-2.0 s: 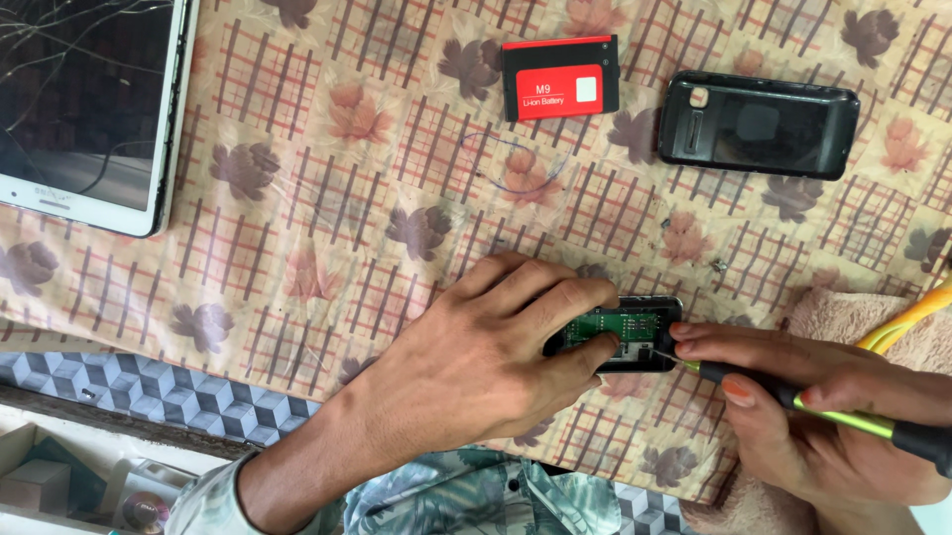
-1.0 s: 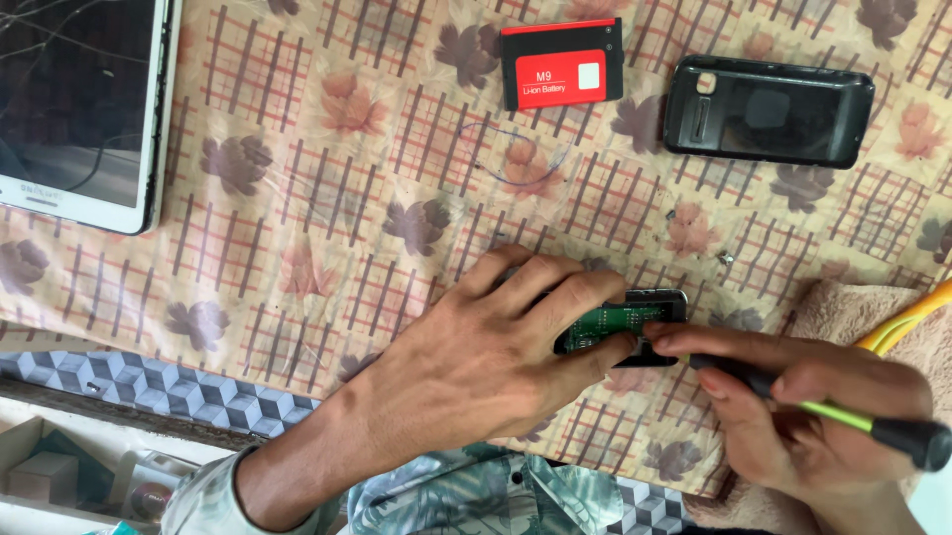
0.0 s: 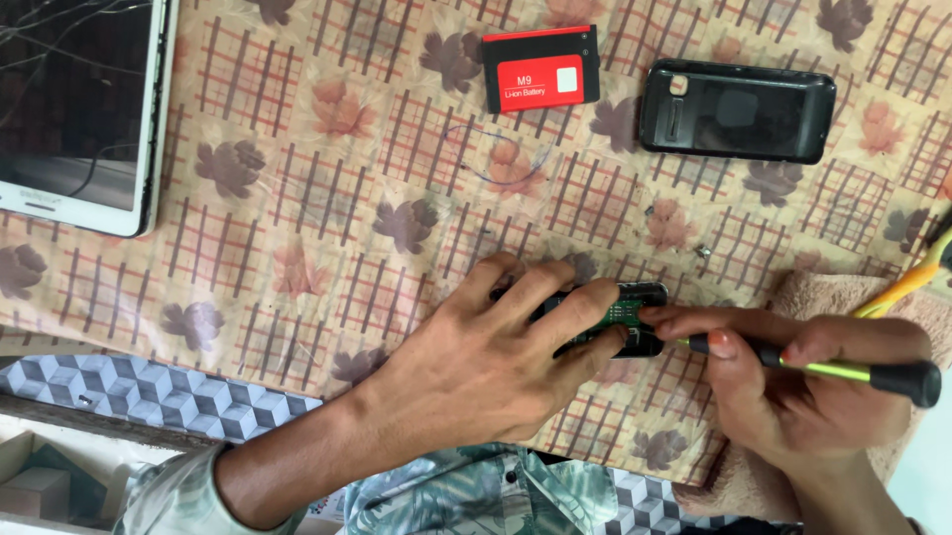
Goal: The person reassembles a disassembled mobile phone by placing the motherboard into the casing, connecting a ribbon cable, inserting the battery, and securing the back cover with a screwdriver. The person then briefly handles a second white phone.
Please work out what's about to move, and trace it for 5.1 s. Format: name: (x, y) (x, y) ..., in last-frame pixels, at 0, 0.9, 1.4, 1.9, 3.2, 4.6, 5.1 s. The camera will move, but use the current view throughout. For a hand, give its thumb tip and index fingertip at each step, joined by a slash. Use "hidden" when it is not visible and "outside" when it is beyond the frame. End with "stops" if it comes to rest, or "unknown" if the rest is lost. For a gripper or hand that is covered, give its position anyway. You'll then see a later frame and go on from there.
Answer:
green and black screwdriver: (800, 361) (788, 325) (786, 356) (817, 344) (776, 366) (751, 367) (675, 376)
left hand: (588, 383)/(598, 331) (591, 383)/(602, 328) (597, 378)/(601, 334) (589, 384)/(610, 336) (573, 382)/(566, 342) (581, 389)/(565, 332) (564, 388)/(596, 301)
right hand: (723, 331)/(800, 337) (725, 312)/(790, 304) (710, 337)/(764, 326) (726, 327)/(697, 329) (695, 355)/(693, 339) (685, 361)/(758, 344) (656, 364)/(670, 338)

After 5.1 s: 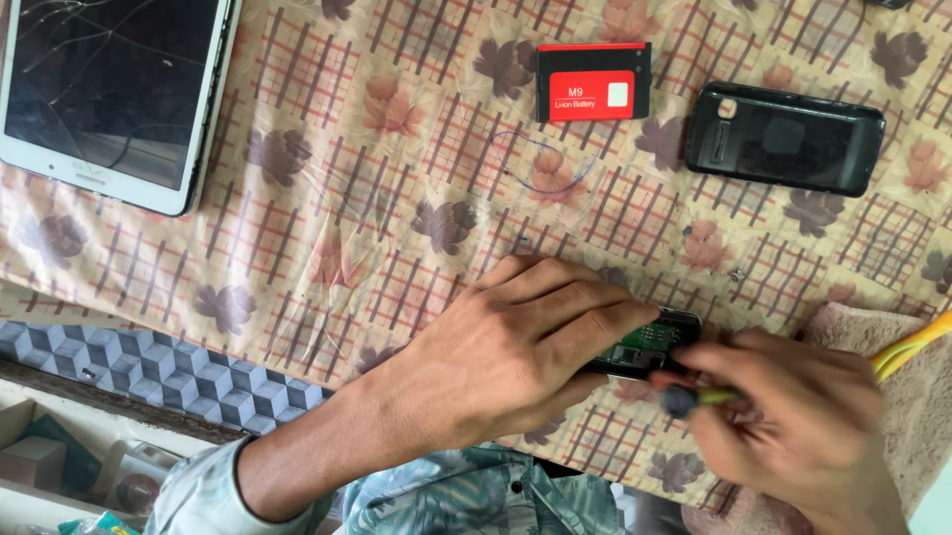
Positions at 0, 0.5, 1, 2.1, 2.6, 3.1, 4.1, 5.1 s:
black phone body with green circuit board: (631, 342) (623, 340) (622, 333) (626, 335) (630, 341) (611, 340) (608, 352) (608, 352)
red and black battery: (592, 82) (592, 82) (592, 82) (592, 82) (592, 82) (611, 69) (682, 303) (685, 332)
green and black screwdriver: (707, 397) (688, 416) (691, 413) (679, 408) (673, 409) (689, 413) (833, 400) (819, 413)
left hand: (601, 395)/(643, 311) (601, 391)/(611, 345) (601, 387)/(619, 343) (596, 386)/(609, 359) (603, 391)/(634, 323) (581, 194)/(603, 102) (680, 322)/(736, 276) (640, 271)/(696, 303)
right hand: (688, 384)/(703, 360) (643, 388)/(662, 350) (647, 387)/(681, 360) (642, 386)/(674, 358) (647, 383)/(665, 353) (673, 381)/(676, 336) (771, 335)/(806, 280) (703, 405)/(753, 334)

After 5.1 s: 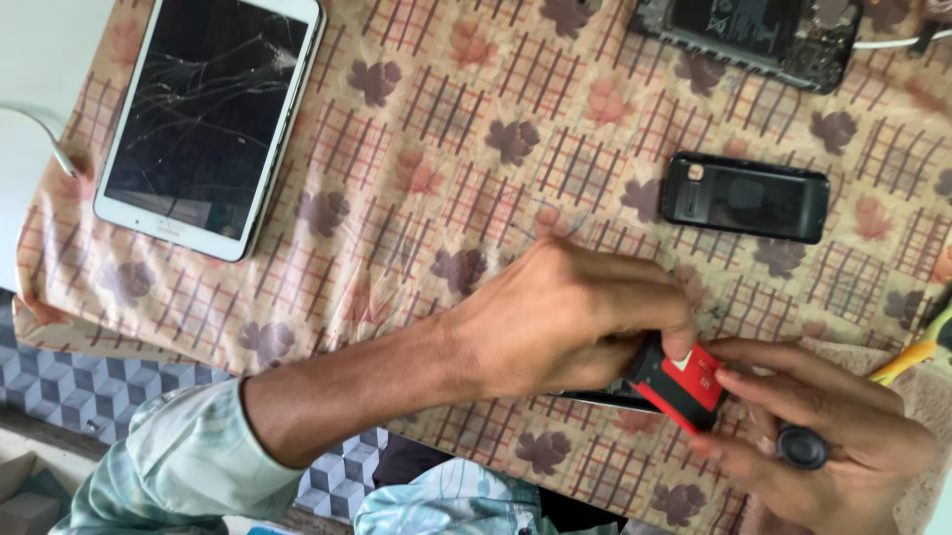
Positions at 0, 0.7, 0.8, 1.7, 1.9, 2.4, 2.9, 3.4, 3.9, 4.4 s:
black phone body with green circuit board: (602, 394) (585, 370) (583, 369) (590, 366) (619, 367) (617, 366) (614, 369) (591, 369) stops
red and black battery: (678, 380) (665, 387) (654, 390) (660, 390) (806, 372) (845, 376) (717, 408) (653, 381) (645, 391) (638, 383)
green and black screwdriver: (799, 444) (748, 447) (721, 451) (725, 462) (927, 387) (876, 303) (823, 369) (732, 396) (714, 443) (748, 474)
left hand: (625, 317)/(672, 340) (544, 406)/(604, 325) (542, 405)/(601, 336) (535, 392)/(583, 342) (567, 389)/(624, 325) (552, 390)/(597, 337) (548, 396)/(585, 344) (545, 400)/(590, 345) (551, 403)/(585, 348) (555, 410)/(596, 344)
right hand: (697, 445)/(731, 373) (678, 430)/(686, 390) (673, 436)/(675, 395) (690, 433)/(703, 382) (852, 371)/(816, 357) (882, 372)/(821, 326) (733, 409)/(751, 370) (681, 422)/(695, 354) (681, 437)/(682, 380) (671, 422)/(668, 382)

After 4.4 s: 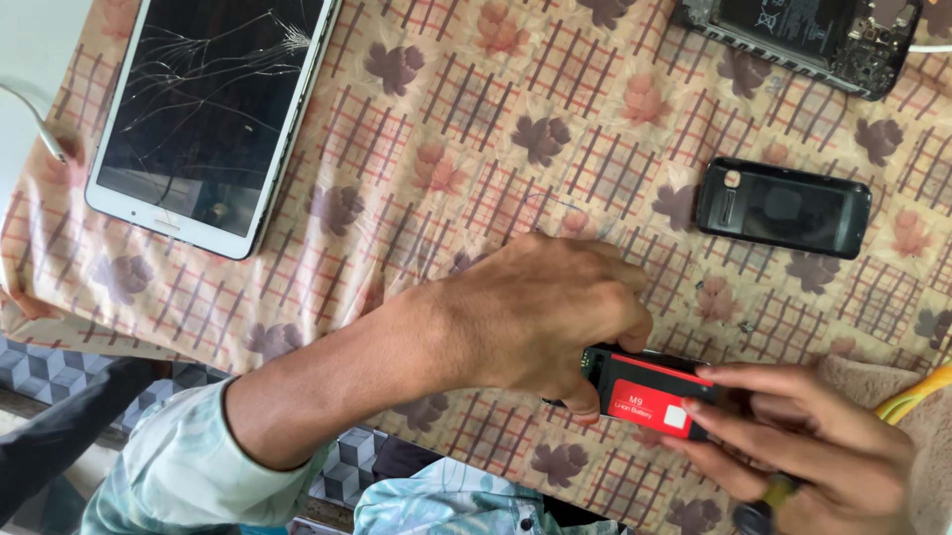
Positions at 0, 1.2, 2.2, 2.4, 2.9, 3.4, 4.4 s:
black phone body with green circuit board: (610, 380) (653, 384) (745, 398) (743, 398) (758, 446) (760, 404) (780, 395)
red and black battery: (654, 397) (660, 390) (746, 382) (743, 380) (748, 422) (758, 381) (783, 374)
green and black screwdriver: (771, 501) (725, 456) (878, 486) (869, 489) (857, 528) outside (838, 462)
left hand: (576, 427)/(620, 360) (624, 404)/(633, 367) (651, 360)/(697, 349) (655, 365)/(696, 352) (680, 378)/(733, 400) (684, 403)/(735, 417) (706, 373)/(745, 341)
right hand: (690, 440)/(691, 400) (733, 419)/(703, 378) (814, 460)/(812, 392) (805, 441)/(797, 382) (763, 455)/(789, 413) (777, 458)/(806, 423) (767, 406)/(781, 364)

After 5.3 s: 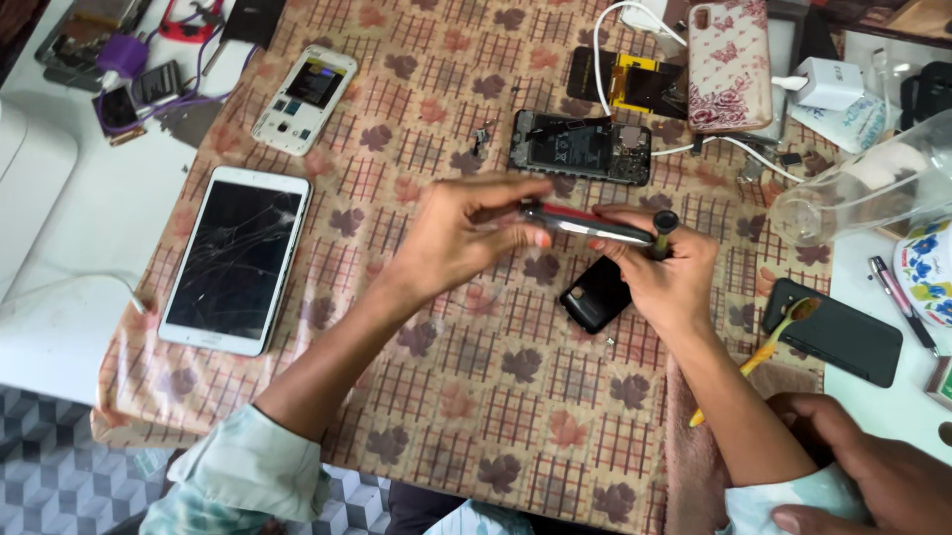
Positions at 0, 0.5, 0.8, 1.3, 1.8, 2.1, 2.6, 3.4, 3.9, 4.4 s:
black phone body with green circuit board: (588, 226) (588, 223) (583, 247) (577, 236) (569, 235) (566, 238) (566, 253) (522, 183) (531, 212) (542, 242)
red and black battery: (573, 213) (573, 207) (576, 235) (572, 218) (560, 204) (563, 206) (577, 225) (542, 172) (548, 207) (556, 215)
black phone back cover: (598, 294) (598, 294) (598, 294) (598, 294) (598, 294) (598, 294) (598, 294) (598, 294) (598, 223) (543, 233)
green and black screwdriver: (662, 236) (663, 232) (679, 224) (657, 247) (612, 286) (614, 284) (602, 281) (642, 282) (677, 257) (595, 282)
left hand: (540, 235)/(549, 196) (523, 223)/(527, 206) (551, 265)/(554, 225) (541, 236)/(548, 212) (537, 252)/(558, 226) (531, 250)/(553, 218) (554, 285)/(560, 229) (507, 204)/(514, 173) (511, 233)/(521, 203) (503, 279)/(530, 195)
right hand: (598, 236)/(601, 218) (609, 234)/(607, 216) (617, 251)/(617, 228) (589, 258)/(594, 222) (588, 245)/(593, 225) (587, 244)/(593, 219) (584, 242)/(590, 220) (603, 255)/(592, 215) (626, 233)/(634, 217) (582, 258)/(579, 241)

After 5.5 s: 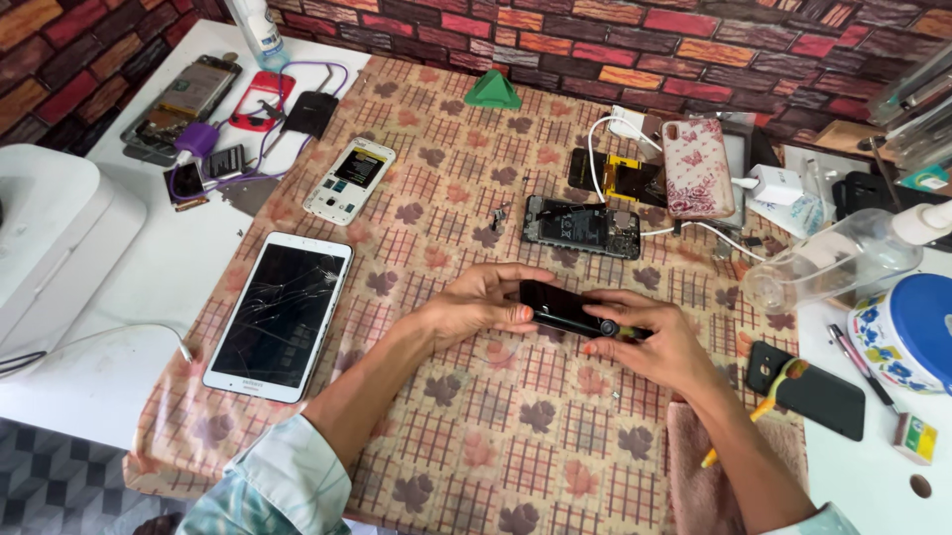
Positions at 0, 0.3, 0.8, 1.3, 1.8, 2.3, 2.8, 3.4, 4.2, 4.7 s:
black phone body with green circuit board: (568, 317) (572, 307) (585, 298) (580, 300) (586, 303) (576, 305) (574, 300) (580, 302) (583, 317) (585, 315)
black phone back cover: (568, 309) (573, 301) (588, 292) (583, 293) (587, 298) (577, 297) (573, 292) (580, 294) (585, 311) (587, 308)
green and black screwdriver: (626, 331) (607, 346) (622, 336) (640, 334) (641, 333) (636, 341) (613, 364) (618, 354) (601, 352) (617, 349)
left hand: (532, 319)/(551, 280) (537, 293)/(551, 276) (528, 287)/(548, 278) (519, 286)/(536, 274) (532, 291)/(549, 283) (540, 304)/(542, 283) (552, 330)/(583, 307) (542, 320)/(567, 314) (546, 311)/(572, 306) (553, 317)/(566, 294)
right hand: (589, 355)/(583, 315) (591, 334)/(588, 299) (616, 321)/(608, 293) (620, 320)/(614, 293) (621, 323)/(617, 308) (613, 322)/(608, 310) (598, 335)/(604, 311) (597, 333)/(598, 311) (590, 331)/(599, 309) (594, 327)/(606, 307)

